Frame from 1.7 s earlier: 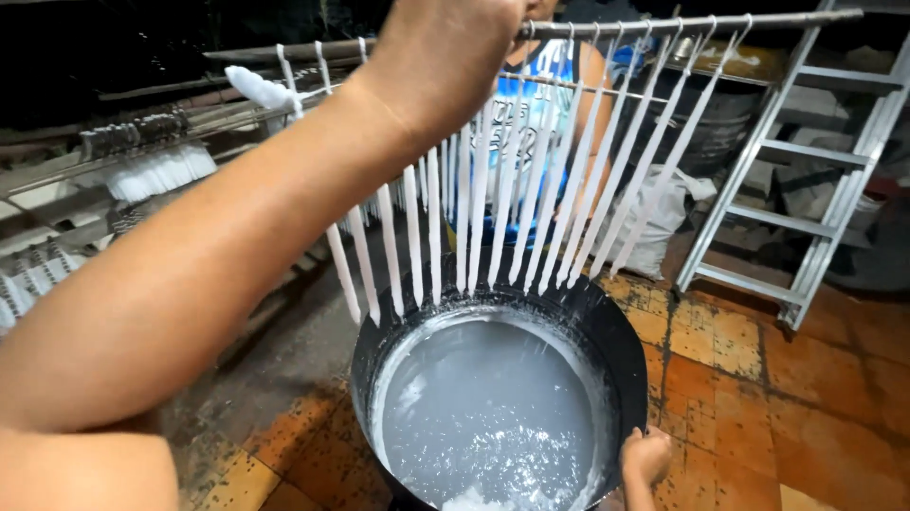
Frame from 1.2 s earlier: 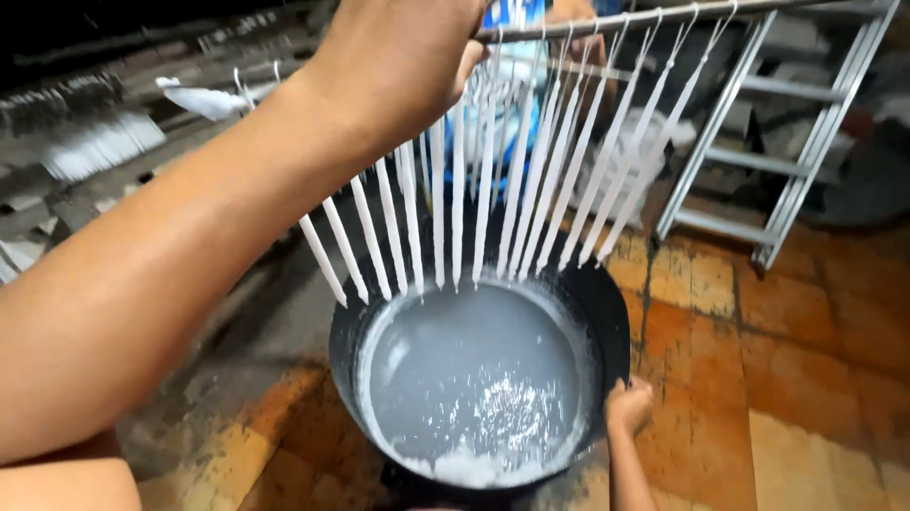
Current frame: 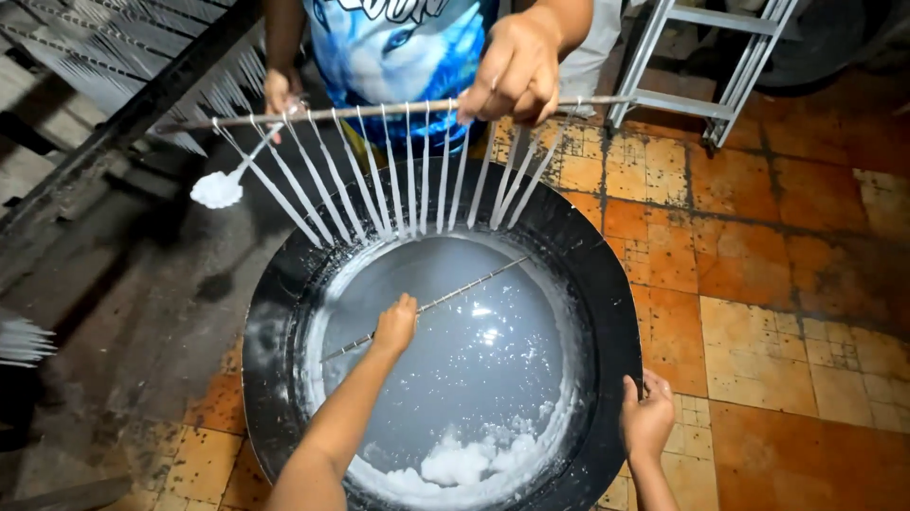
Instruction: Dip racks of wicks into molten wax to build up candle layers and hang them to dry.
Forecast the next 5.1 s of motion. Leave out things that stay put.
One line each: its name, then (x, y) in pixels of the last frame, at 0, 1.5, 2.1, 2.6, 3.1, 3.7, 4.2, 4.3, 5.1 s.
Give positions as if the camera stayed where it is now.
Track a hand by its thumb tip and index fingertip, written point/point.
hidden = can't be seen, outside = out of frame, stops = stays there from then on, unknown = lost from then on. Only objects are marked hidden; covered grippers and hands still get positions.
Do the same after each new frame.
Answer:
wooden rod with hanging white candles: (429, 305) (401, 446) (393, 465) (377, 349) (398, 478) (433, 430) (429, 427) (428, 422) (430, 403)
left hand: (412, 315)/(410, 312) (361, 400)/(329, 414) (343, 431)/(321, 432) (307, 485)/(288, 476) (359, 444)/(323, 456) (398, 400)/(372, 405) (399, 396)/(372, 407) (398, 393)/(369, 405) (403, 382)/(381, 387)
right hand: (630, 379)/(636, 377) (612, 357)/(622, 348) (656, 300)/(650, 282) (656, 195)/(650, 182) (614, 358)/(615, 352) stops

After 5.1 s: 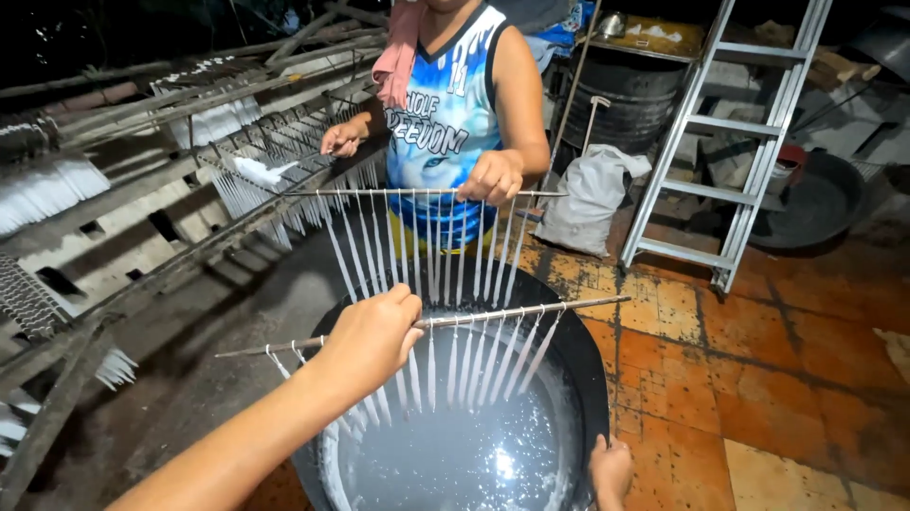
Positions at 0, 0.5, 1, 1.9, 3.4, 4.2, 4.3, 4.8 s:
wooden rod with hanging white candles: (432, 351) (436, 365) (439, 366) (439, 364) (440, 349) (446, 345) (444, 351) (434, 275)
left hand: (418, 337)/(406, 331) (419, 357)/(409, 347) (425, 361)/(415, 352) (423, 362)/(414, 354) (428, 358)/(424, 353) (426, 310)/(418, 302) (426, 309)/(417, 301) (445, 220)/(421, 201)
right hand: (602, 440)/(602, 444) (601, 446)/(604, 452) (603, 448)/(611, 448) (605, 448)/(604, 459) (615, 458)/(621, 475) (620, 389)/(664, 378) (594, 350)/(629, 320) (521, 210)/(504, 194)

